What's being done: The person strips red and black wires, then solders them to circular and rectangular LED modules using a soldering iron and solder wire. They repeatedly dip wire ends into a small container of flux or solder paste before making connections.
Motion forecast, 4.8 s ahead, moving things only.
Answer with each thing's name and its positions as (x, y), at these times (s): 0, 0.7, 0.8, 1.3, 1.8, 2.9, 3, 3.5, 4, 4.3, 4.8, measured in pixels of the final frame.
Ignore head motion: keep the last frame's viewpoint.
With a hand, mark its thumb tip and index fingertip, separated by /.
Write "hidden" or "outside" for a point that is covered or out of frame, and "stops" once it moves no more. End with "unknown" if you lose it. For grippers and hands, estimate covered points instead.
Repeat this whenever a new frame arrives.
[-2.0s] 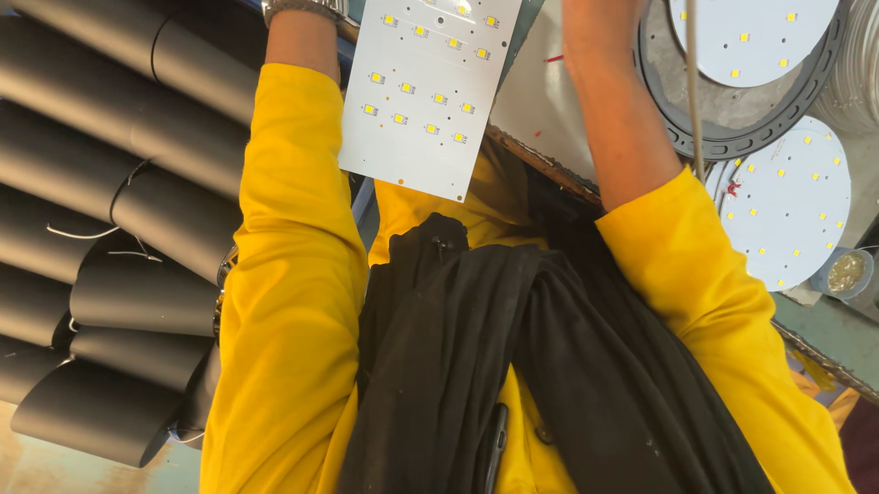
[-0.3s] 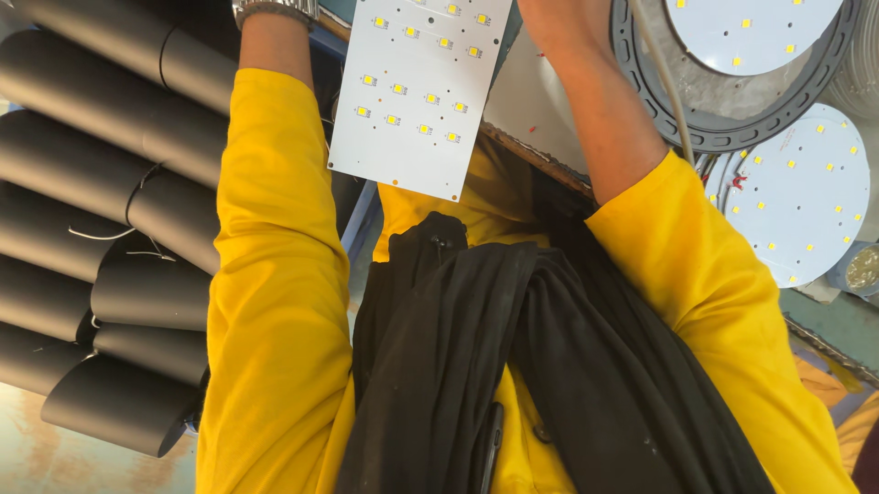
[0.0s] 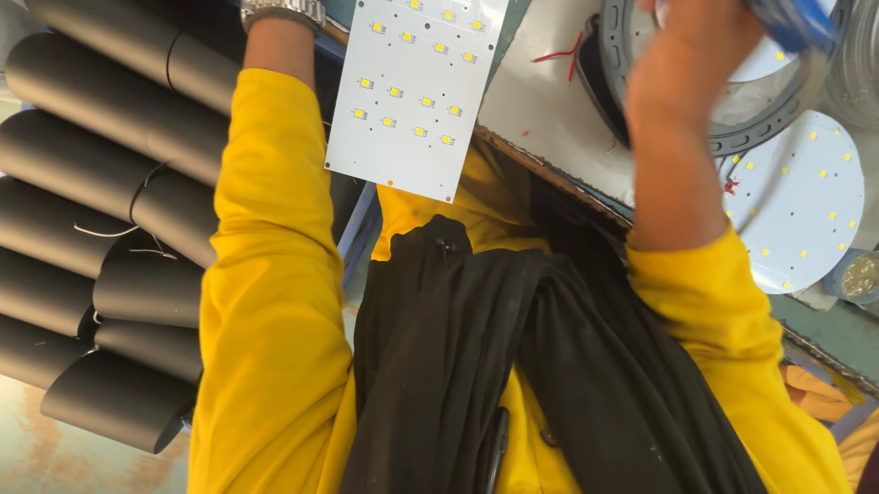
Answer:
blue soldering iron: (790, 21) (815, 167) (819, 187) (835, 283) hidden (723, 63) (721, 61) (700, 62) (725, 63) (759, 69) (740, 64)
right hand: outside outside outside/(874, 276) (861, 359)/(847, 291) outside/(854, 355) (720, 44)/(709, 43) (715, 42)/(703, 47) (685, 43)/(680, 38) (717, 41)/(707, 43) (784, 62)/(766, 68) (749, 48)/(733, 54)

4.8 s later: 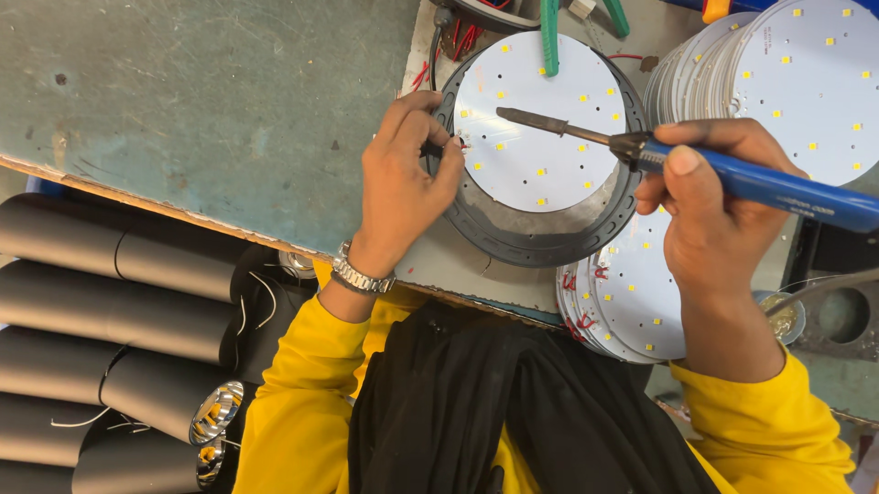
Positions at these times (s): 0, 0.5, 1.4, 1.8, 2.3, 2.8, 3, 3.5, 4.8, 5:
blue soldering iron: (680, 159) (655, 135) (649, 121) (628, 116) (620, 117) (610, 122) (645, 114) (624, 119) stops
left hand: (452, 145)/(441, 140) (452, 139)/(441, 130) (450, 145)/(441, 137) (455, 148)/(449, 132) (459, 135)/(449, 132) (449, 138)/(440, 135) (447, 138)/(438, 134) (453, 134)/(445, 128) (462, 155)/(465, 125) (461, 156)/(464, 126)
right hand: (682, 150)/(672, 148) (642, 125)/(635, 122) (636, 106)/(625, 104) (616, 101)/(607, 98) (601, 105)/(594, 99) (588, 112)/(582, 106) (616, 101)/(609, 104) (598, 111)/(594, 112) stops

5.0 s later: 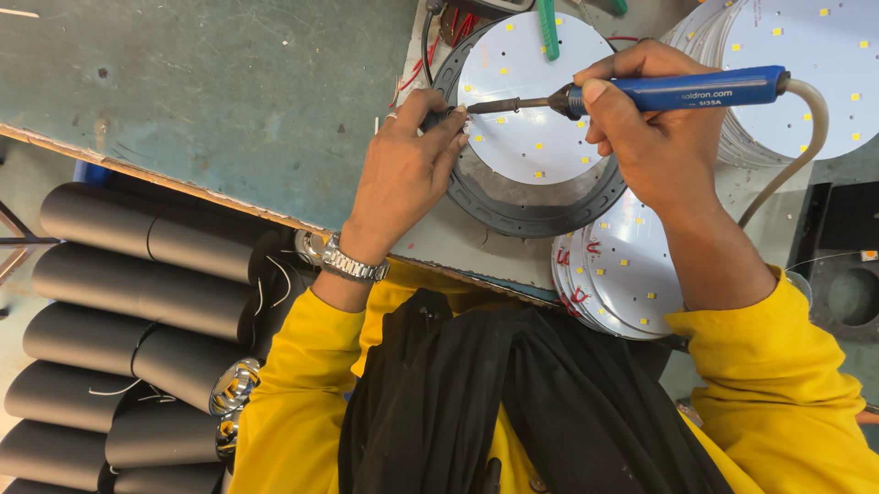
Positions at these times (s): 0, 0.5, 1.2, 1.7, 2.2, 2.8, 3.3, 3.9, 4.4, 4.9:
blue soldering iron: (621, 96) (625, 105) (592, 111) (632, 96) (747, 166) (766, 206) (872, 255) hidden hidden outside
left hand: (463, 143)/(465, 113) (464, 137)/(464, 111) (468, 136)/(466, 109) (467, 133)/(467, 109) (463, 123)/(457, 92) (463, 90)/(467, 71) (478, 91)/(477, 69) (457, 62)/(450, 63) (390, 121)/(378, 88) (342, 169)/(349, 157)
right hand: (594, 87)/(592, 90) (588, 96)/(590, 93) (545, 100)/(557, 101) (589, 83)/(593, 81) (740, 168)/(740, 147) (759, 227)/(764, 180) (873, 298)/outside outside outside outside

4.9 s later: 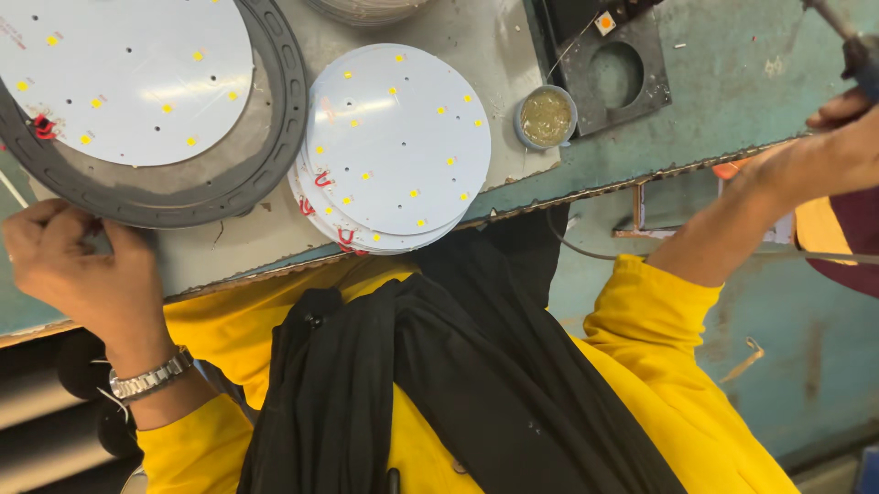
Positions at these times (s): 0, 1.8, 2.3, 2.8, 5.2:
left hand: (110, 238)/(106, 223) outside (445, 93)/(452, 90) (441, 142)/(440, 129) unknown
right hand: outside/(840, 108) (648, 113)/(649, 96) (442, 165)/(442, 67) (451, 157)/(446, 103) unknown

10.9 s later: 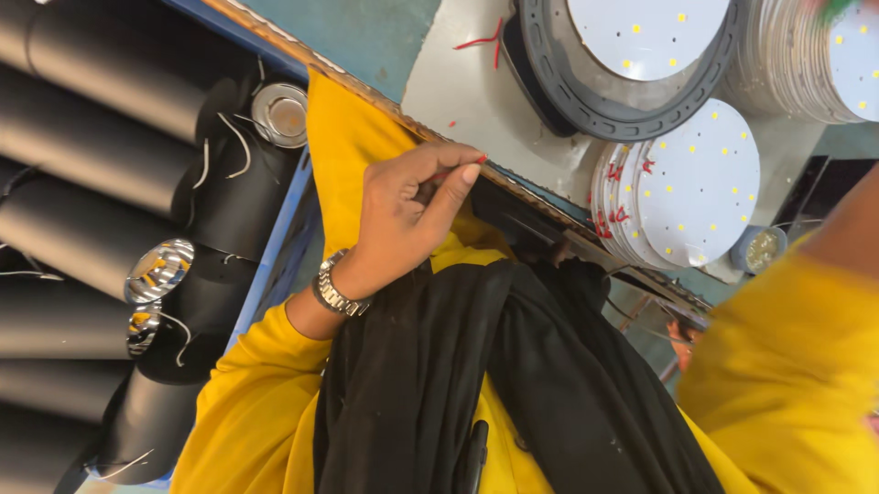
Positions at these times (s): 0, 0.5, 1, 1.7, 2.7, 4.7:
green-handled wire stripper: hidden (511, 212) (511, 213) (512, 222) (476, 267) (537, 195)
short red wire: (478, 161) (489, 184) (514, 174) (509, 178) (449, 240) outside
left hand: (474, 169)/(475, 159) (492, 184)/(488, 184) (509, 176)/(502, 177) (507, 181)/(500, 178) (436, 239)/(434, 233) (444, 19)/(422, 16)

